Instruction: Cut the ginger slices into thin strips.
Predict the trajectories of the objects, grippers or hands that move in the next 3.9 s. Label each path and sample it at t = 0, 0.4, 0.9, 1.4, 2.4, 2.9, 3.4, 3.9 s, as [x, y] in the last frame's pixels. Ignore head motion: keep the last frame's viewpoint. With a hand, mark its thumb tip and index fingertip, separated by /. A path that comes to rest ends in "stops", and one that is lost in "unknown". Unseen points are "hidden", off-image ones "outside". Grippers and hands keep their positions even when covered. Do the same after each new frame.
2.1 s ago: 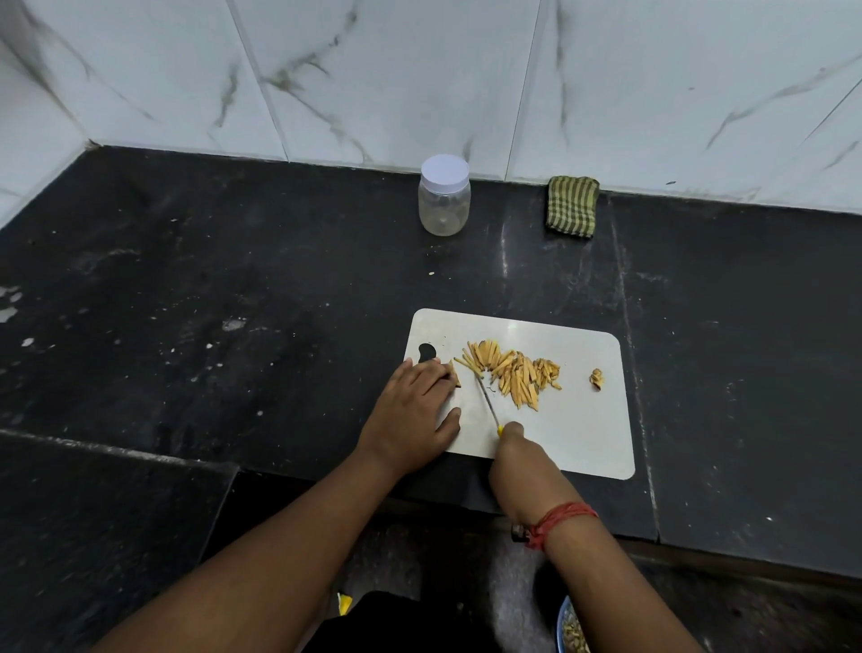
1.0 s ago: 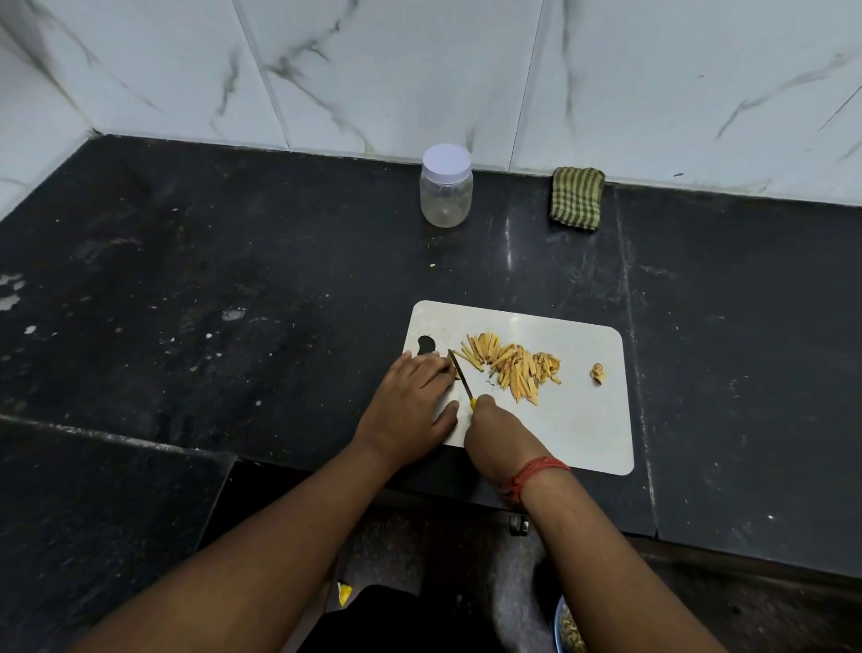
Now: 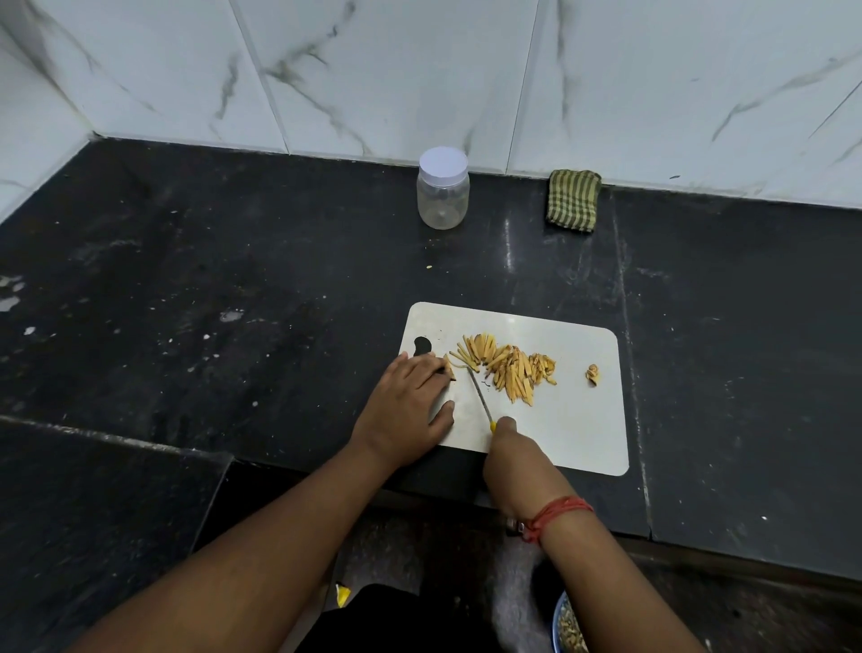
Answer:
yellow-handled knife: [490, 419] [483, 406] [469, 400] [468, 400] [487, 416] [497, 412] [533, 409] [661, 387]
left hand: [448, 403]/[444, 382] [449, 403]/[445, 380] [448, 404]/[445, 379] [447, 403]/[444, 378] [448, 402]/[445, 374] [449, 402]/[449, 366] [452, 398]/[460, 364] [477, 387]/[471, 348]
right hand: [502, 456]/[499, 433] [498, 432]/[490, 419] [482, 427]/[476, 415] [481, 426]/[474, 413] [502, 447]/[497, 431] [503, 436]/[503, 426] [544, 437]/[541, 433] [660, 406]/[672, 415]

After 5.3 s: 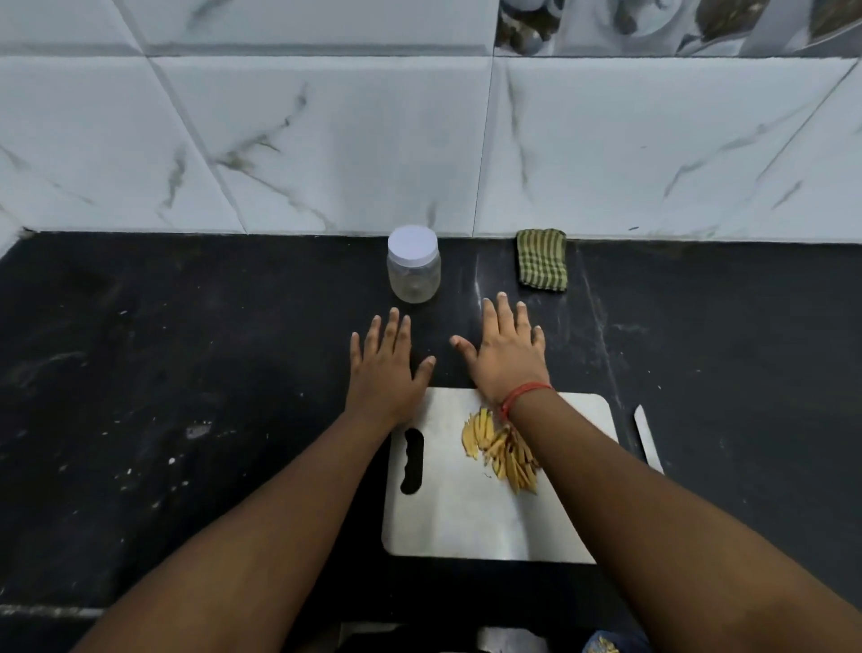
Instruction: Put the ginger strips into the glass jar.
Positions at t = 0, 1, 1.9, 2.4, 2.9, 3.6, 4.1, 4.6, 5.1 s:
glass jar: [414, 276] [421, 294] [452, 390] [438, 373] [436, 384] [429, 378] [415, 379] stops
white jar lid: [412, 244] [427, 265] [469, 348] [451, 343] [451, 338] [459, 310] [475, 339] stops
bunch of ginger strips: [501, 451] [501, 451] [501, 451] [501, 451] [501, 451] [501, 451] [501, 451] [501, 451] [490, 435]
left hand: [429, 354]/[401, 312] [440, 303]/[400, 266] [480, 405]/[465, 349] [461, 400]/[443, 335] [452, 393]/[461, 334] [443, 399]/[430, 341] [439, 415]/[407, 348] [439, 418]/[397, 348] [441, 418]/[406, 355]
right hand: [458, 333]/[491, 298] [441, 265]/[441, 281] [454, 345]/[443, 337] [435, 348]/[430, 326] [471, 366]/[426, 331] [465, 341]/[436, 291] [469, 361]/[489, 335] [513, 395]/[526, 376] [520, 450]/[515, 431]

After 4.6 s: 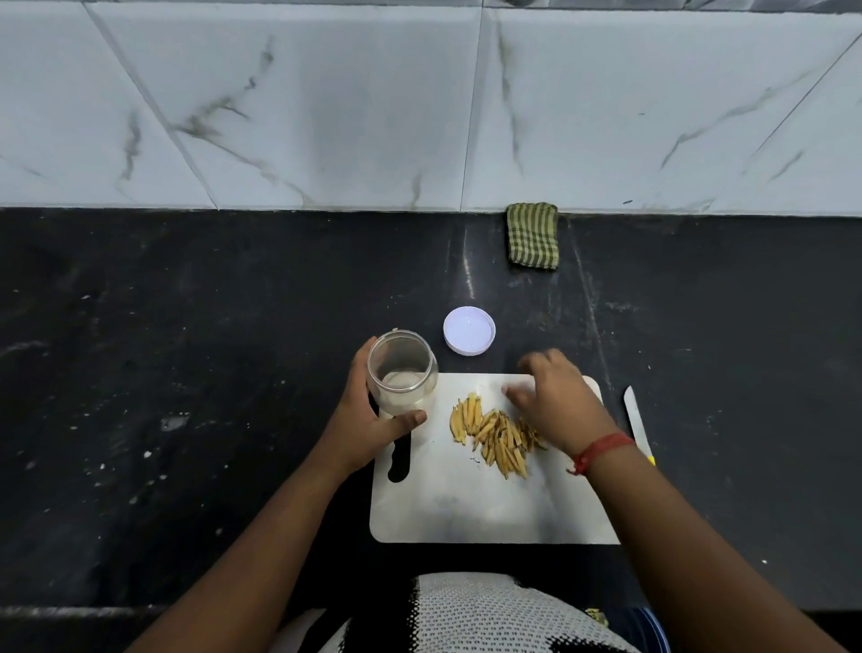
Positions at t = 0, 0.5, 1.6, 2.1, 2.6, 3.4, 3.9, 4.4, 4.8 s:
glass jar: [401, 373] [405, 373] [403, 374] [387, 385] [401, 372] [402, 372] [403, 373] [403, 373] [392, 385]
bunch of ginger strips: [496, 435] [481, 425] [414, 332] [409, 357] [405, 378] [401, 376] [404, 378] [405, 377] [401, 383]
right hand: [505, 385]/[519, 365] [512, 441]/[508, 421] [402, 332]/[397, 326] [396, 355]/[387, 357] [494, 424]/[510, 392] [501, 425]/[486, 415] [491, 417]/[492, 407] [436, 348]/[427, 332] [398, 349]/[383, 342]

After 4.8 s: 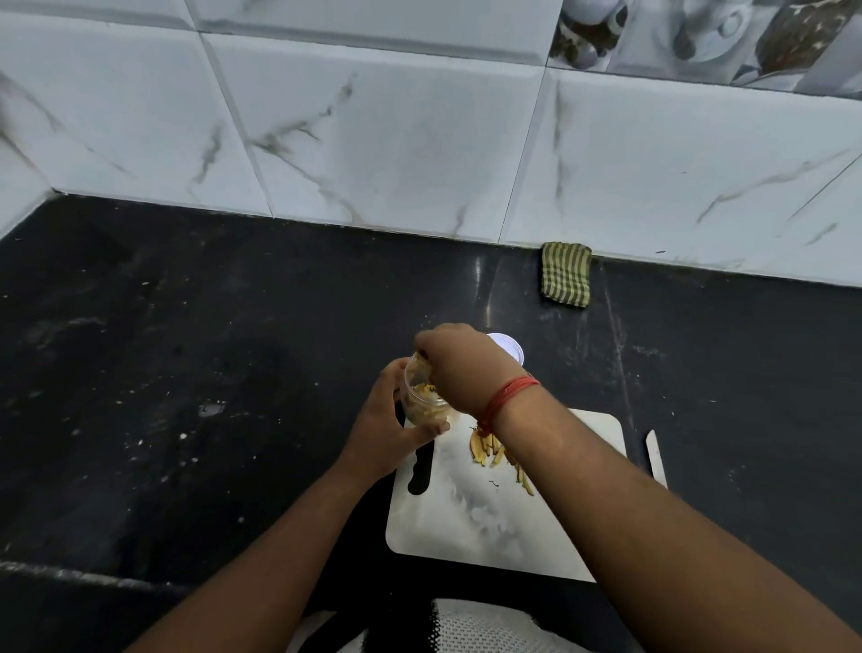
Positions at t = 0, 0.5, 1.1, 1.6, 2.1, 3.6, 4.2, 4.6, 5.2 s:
right hand: [434, 363]/[420, 355] [435, 350]/[424, 343] [526, 462]/[521, 446] [477, 438]/[483, 420] [494, 430]/[485, 423] [471, 342]/[463, 337] [490, 432]/[484, 423] [490, 425]/[485, 425] [447, 353]/[439, 344]

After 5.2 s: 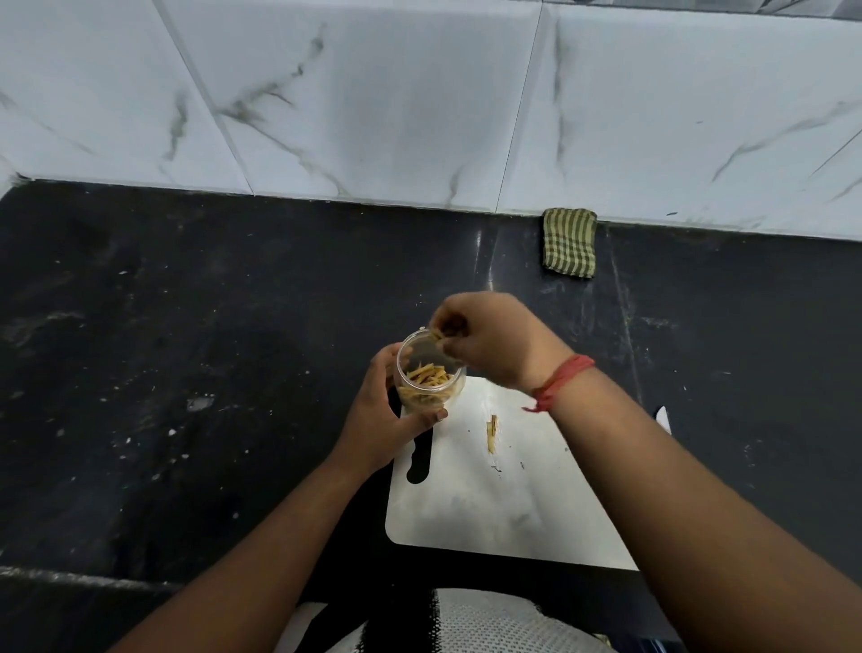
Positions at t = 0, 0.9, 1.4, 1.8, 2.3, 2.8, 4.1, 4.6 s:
right hand: [440, 337]/[431, 328] [486, 431]/[490, 421] [501, 426]/[491, 413] [501, 424]/[481, 406] [512, 418]/[497, 415] [495, 424]/[496, 420] [437, 342]/[429, 332] [484, 346]/[510, 302]

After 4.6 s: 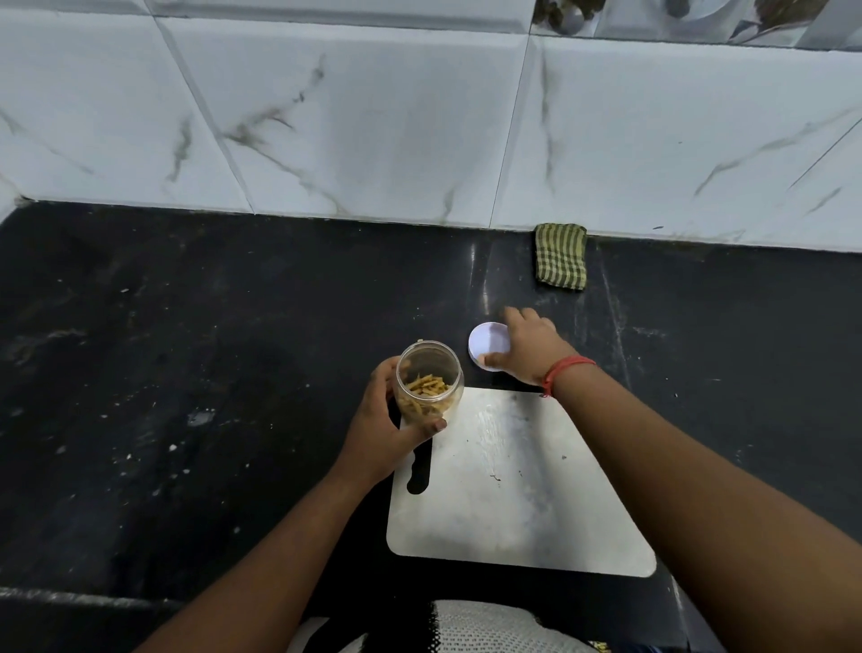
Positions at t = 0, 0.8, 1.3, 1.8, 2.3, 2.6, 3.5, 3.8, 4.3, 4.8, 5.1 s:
glass jar: [428, 382] [428, 382] [416, 401] [413, 401] [416, 398] [418, 398] [419, 395] [418, 396] [417, 396] [416, 397] [422, 401]
white jar lid: [490, 345] [484, 327] [420, 370] [416, 372] [416, 376] [420, 376] [416, 373] [411, 375] [418, 371] [414, 365] [421, 367]
bunch of ginger strips: [427, 389] [428, 389] [416, 407] [411, 407] [413, 403] [416, 404] hidden hidden hidden hidden hidden
left hand: [445, 420]/[411, 359] [449, 421]/[404, 349] [449, 416]/[414, 351] [446, 418]/[416, 350] [447, 417]/[417, 348] [450, 421]/[418, 347] [445, 421]/[425, 355] [450, 411]/[427, 355] [445, 419]/[422, 354] [455, 403]/[424, 355] [457, 409]/[423, 359]
right hand: [482, 358]/[506, 315] [470, 329]/[500, 323] [417, 402]/[402, 337] [421, 398]/[391, 335] [435, 405]/[389, 346] [432, 402]/[390, 346] [401, 398]/[403, 325] [394, 383]/[407, 343] [406, 394]/[403, 339] [385, 385]/[418, 335] [400, 395]/[425, 336]

